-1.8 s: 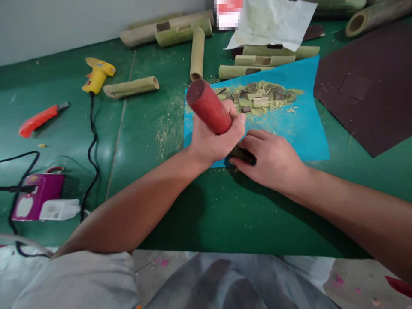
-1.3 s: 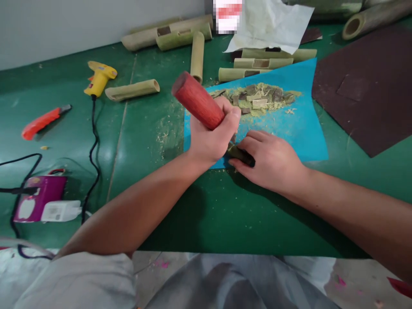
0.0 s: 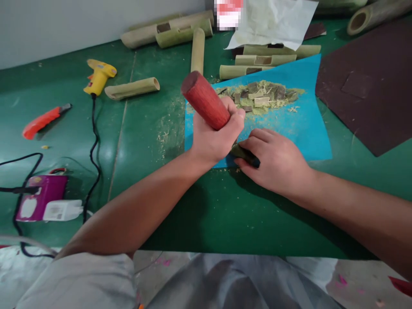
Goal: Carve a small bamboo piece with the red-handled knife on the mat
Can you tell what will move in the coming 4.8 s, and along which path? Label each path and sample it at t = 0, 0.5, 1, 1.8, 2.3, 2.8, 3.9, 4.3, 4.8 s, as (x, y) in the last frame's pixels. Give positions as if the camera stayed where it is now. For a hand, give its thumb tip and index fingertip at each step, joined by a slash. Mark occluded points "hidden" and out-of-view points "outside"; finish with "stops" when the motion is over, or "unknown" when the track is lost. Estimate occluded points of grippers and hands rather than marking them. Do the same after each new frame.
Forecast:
red-handled carving knife: (212, 110) (223, 110) (212, 109) (216, 114) (211, 115) (207, 118) (207, 117) (217, 114) (210, 88)
left hand: (251, 107)/(233, 130) (256, 118)/(232, 136) (254, 109)/(234, 130) (253, 118)/(231, 140) (249, 113)/(235, 132) (245, 114)/(233, 132) (243, 114)/(232, 132) (254, 121)/(228, 141) (258, 113)/(239, 119)
right hand: (239, 158)/(241, 157) (234, 161)/(237, 161) (241, 158)/(241, 158) (239, 158)/(241, 159) (239, 157)/(242, 158) (238, 157)/(242, 157) (235, 160)/(243, 156) (240, 156)/(242, 156) (247, 155)/(243, 153)

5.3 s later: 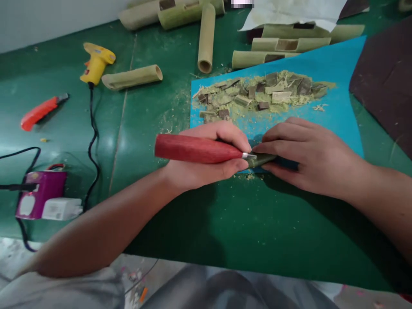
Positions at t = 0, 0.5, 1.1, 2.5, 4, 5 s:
red-handled carving knife: (206, 151) (201, 169) (204, 186) (204, 184) (200, 178) (201, 176)
left hand: (250, 167)/(249, 157) (250, 176)/(251, 179) (252, 176)/(253, 180) (253, 168)/(253, 176) (253, 170)/(253, 171) (252, 169)/(254, 170)
right hand: (262, 163)/(250, 160) (264, 162)/(254, 160) stops

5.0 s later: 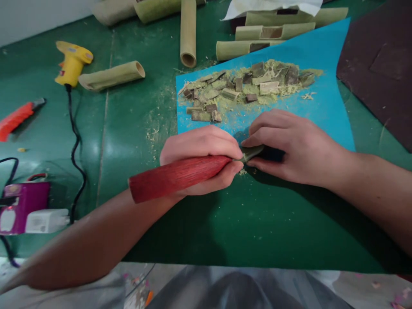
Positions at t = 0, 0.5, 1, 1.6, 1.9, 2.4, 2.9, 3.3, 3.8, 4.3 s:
red-handled carving knife: (188, 174) (180, 178) (187, 172) (184, 173) (187, 172) (189, 176) (187, 178) (188, 177) (160, 185) (190, 184)
small dark green bamboo piece: (247, 155) (241, 156) (247, 154) (245, 155) (246, 154) (247, 155) (246, 155) (246, 154) (235, 159) (244, 155)
left hand: (242, 162)/(244, 164) (235, 160)/(234, 169) (243, 162)/(243, 164) (240, 161)/(242, 164) (243, 162)/(244, 164) (242, 162)/(240, 171) (242, 163)/(243, 165) (243, 161)/(243, 167) (228, 164)/(227, 170) (239, 163)/(239, 174)

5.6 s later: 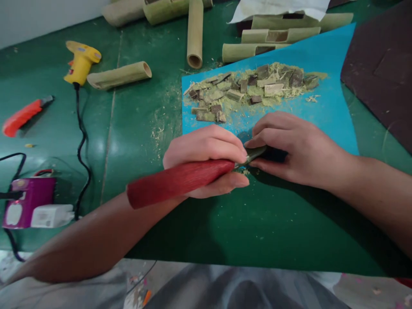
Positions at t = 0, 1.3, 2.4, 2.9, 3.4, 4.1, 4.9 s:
red-handled carving knife: (190, 179) (186, 178) (192, 176) (193, 180) (193, 178) (192, 175) (179, 178)
small dark green bamboo piece: (251, 154) (248, 155) (250, 155) (248, 155) (237, 158) (249, 154) (241, 156)
left hand: (252, 183)/(246, 169) (245, 166)/(245, 168) (250, 168)/(245, 169) (244, 162)/(240, 175) unknown

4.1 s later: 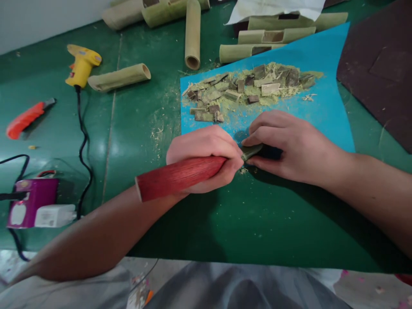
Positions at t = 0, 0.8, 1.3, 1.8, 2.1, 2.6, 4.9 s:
red-handled carving knife: (190, 173) (177, 176) (193, 170) (192, 163) (189, 168) (190, 166) (192, 172)
small dark green bamboo piece: (247, 153) (239, 155) (249, 152) stops
left hand: (247, 162)/(240, 169) (235, 162)/(230, 172) (251, 171)/(244, 166) (246, 159)/(242, 163) (242, 157)/(239, 162) (245, 159)/(241, 161) (246, 161)/(241, 169)

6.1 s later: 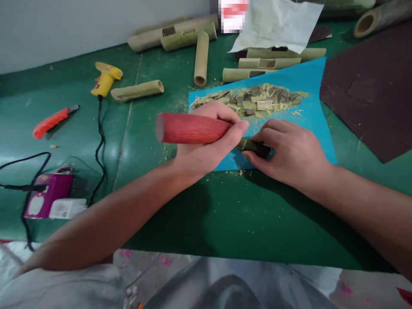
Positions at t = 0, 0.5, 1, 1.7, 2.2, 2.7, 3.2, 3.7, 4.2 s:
red-handled carving knife: (202, 130) (228, 115) (229, 116) (236, 101) (236, 97) (229, 105) (228, 105) (241, 102) (221, 94)
small dark green bamboo piece: (245, 144) (250, 147) (250, 146) (249, 147) (247, 144) (246, 145) (246, 145) (253, 146) (244, 146)
left hand: (261, 128)/(247, 132) (269, 112)/(251, 131) (271, 114)/(251, 131) (273, 101)/(245, 128) (276, 97)/(246, 124) (273, 101)/(243, 127) (268, 101)/(244, 127) (277, 104)/(244, 125) (263, 95)/(235, 124)
right hand: (248, 151)/(257, 152) (249, 151)/(255, 149) (249, 151)/(254, 148) (246, 151)/(249, 150) (247, 152)/(252, 149) (246, 152)/(251, 148) (246, 152)/(250, 149) (247, 150)/(247, 147) (244, 155)/(248, 152)

